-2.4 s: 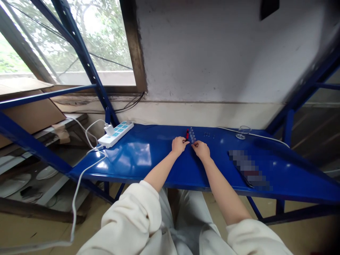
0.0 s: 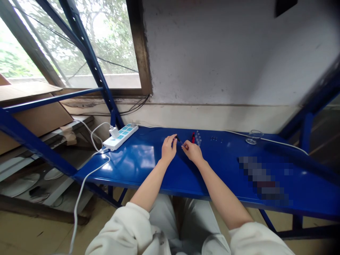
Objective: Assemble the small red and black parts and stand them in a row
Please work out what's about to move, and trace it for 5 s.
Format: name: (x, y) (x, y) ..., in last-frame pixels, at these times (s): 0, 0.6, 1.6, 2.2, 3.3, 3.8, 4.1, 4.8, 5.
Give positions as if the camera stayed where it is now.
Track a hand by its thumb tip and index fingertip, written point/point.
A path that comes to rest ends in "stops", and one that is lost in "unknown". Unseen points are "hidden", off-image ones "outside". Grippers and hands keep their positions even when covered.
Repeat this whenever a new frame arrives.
small black sleeve: (176, 138) (179, 141) (171, 140) (162, 141) stops
small red sleeve: hidden hidden hidden hidden (194, 140) (194, 140) (193, 140) (183, 144) (184, 145)
left hand: (176, 140)/(177, 135) (179, 142)/(182, 138) (176, 140)/(176, 140) (164, 142)/(163, 143) (193, 145)/(195, 137) (192, 144)/(196, 140) (192, 143)/(194, 143) (183, 144)/(181, 144) (183, 145)/(182, 145)
right hand: (183, 147)/(184, 147) (184, 145)/(184, 146) (181, 146)/(181, 145) (182, 146)/(181, 144) (202, 146)/(203, 144) (199, 147)/(201, 145) stops

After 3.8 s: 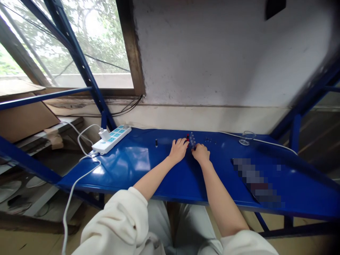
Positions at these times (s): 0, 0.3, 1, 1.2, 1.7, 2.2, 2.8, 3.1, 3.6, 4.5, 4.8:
small red sleeve: (188, 142) (187, 142) (177, 147) (177, 147) (178, 145) (179, 145) (182, 144) (183, 146) (180, 148) (174, 140) (163, 138)
small clear tube: hidden hidden (193, 146) (193, 145) (183, 146) (183, 146) hidden hidden hidden hidden hidden
left hand: (186, 146)/(190, 142) (186, 146)/(188, 145) (176, 147)/(175, 147) (177, 148)/(175, 147) (176, 146)/(175, 146) (176, 146)/(175, 146) (179, 150)/(181, 139) (179, 152)/(183, 142) (178, 149)/(178, 148) (173, 138)/(173, 138) (161, 136)/(161, 134)
right hand: (193, 149)/(195, 147) (192, 149)/(195, 147) (192, 148)/(194, 147) (192, 148)/(194, 147) (184, 150)/(185, 150) (183, 149)/(184, 150) (184, 149)/(185, 150) (183, 148)/(185, 150) (184, 148)/(183, 147) (180, 147)/(179, 145) (180, 148)/(178, 147)

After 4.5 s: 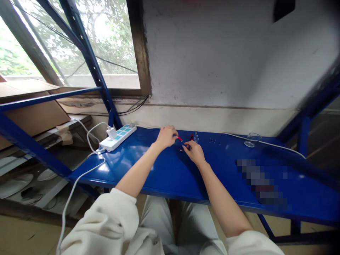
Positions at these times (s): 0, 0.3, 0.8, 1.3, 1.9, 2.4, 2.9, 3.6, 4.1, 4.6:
small red sleeve: (179, 139) (168, 137) (164, 142) stops
small red sleeve: hidden hidden hidden hidden hidden (192, 141) (191, 140) (182, 146) (180, 143) (182, 142)
left hand: (178, 137)/(178, 137) (166, 135)/(166, 133) (163, 139)/(165, 139) (164, 138)/(165, 138) (165, 139)/(166, 137) (186, 144)/(193, 132) (189, 142)/(192, 141) (181, 146)/(181, 146) (178, 143)/(178, 143) (179, 143)/(178, 142)
right hand: (184, 146)/(184, 145) (184, 147)/(182, 147) (183, 148)/(182, 149) (183, 148)/(182, 150) (188, 147)/(187, 148) (195, 149)/(195, 145) (194, 150)/(194, 145) (192, 148)/(194, 144) (195, 139)/(193, 139) (197, 138)/(195, 140)

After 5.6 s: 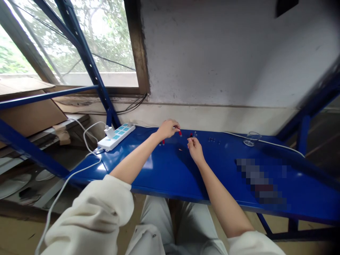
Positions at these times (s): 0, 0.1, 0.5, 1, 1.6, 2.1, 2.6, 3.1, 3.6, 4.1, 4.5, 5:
small red sleeve: (180, 132) (174, 135) (168, 140) stops
small black sleeve: hidden hidden hidden hidden hidden hidden (188, 138) (179, 144) (180, 145) (179, 144) (180, 143) (182, 143)
left hand: (179, 130)/(180, 130) (173, 132)/(175, 132) (166, 137)/(169, 138) (167, 139)/(169, 139) (183, 136)/(188, 130) (189, 141)/(193, 136) (188, 140)/(189, 138) (181, 145)/(180, 144) (181, 146)/(180, 145) (180, 144)/(178, 143) (181, 143)/(180, 142) (184, 143)/(181, 144)
right hand: (190, 139)/(188, 140) (190, 139)/(187, 141) (189, 139)/(186, 141) (190, 140)/(187, 141) (195, 147)/(195, 142) (194, 148)/(194, 142) (192, 146)/(194, 142) (190, 144)/(193, 140) (189, 146)/(190, 142) (196, 137)/(195, 138) (193, 137)/(192, 140) (189, 139)/(188, 142)

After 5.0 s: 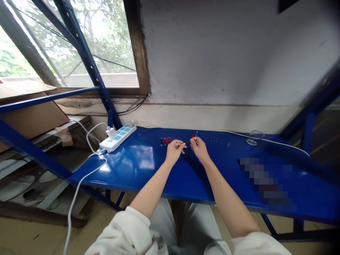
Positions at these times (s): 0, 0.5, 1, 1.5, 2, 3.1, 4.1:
small black sleeve: (184, 143) (180, 135) (173, 139) stops
left hand: (186, 143)/(183, 144) (179, 134)/(182, 134) (171, 138)/(174, 139) (170, 138)/(174, 139) (170, 138)/(174, 138) (190, 141)/(195, 130) (191, 138)/(190, 139)
right hand: (191, 139)/(190, 142) (191, 142)/(188, 139) (190, 143)/(187, 141) (191, 143)/(187, 141) (191, 143)/(188, 141) (197, 150)/(196, 145) (197, 149)/(196, 144)

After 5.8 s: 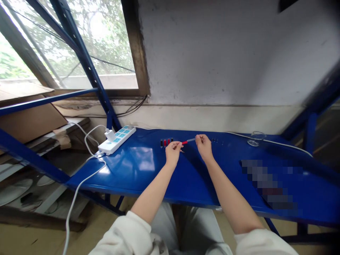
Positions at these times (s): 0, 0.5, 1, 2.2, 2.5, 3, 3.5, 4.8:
small red sleeve: (184, 143) (184, 142) (182, 143) (178, 142) (178, 141) (178, 141) (178, 141) hidden
left hand: (181, 143)/(181, 143) (182, 143)/(182, 143) (180, 141)/(179, 139) (175, 139)/(177, 141) (185, 146)/(185, 151) (186, 148)/(185, 154) (186, 149)/(184, 154) (182, 145)/(177, 134)
right hand: (198, 136)/(196, 139) (196, 136)/(195, 139) (185, 144)/(184, 145) (177, 147)/(179, 145) (190, 147)/(190, 145) (194, 146)/(193, 148) stops

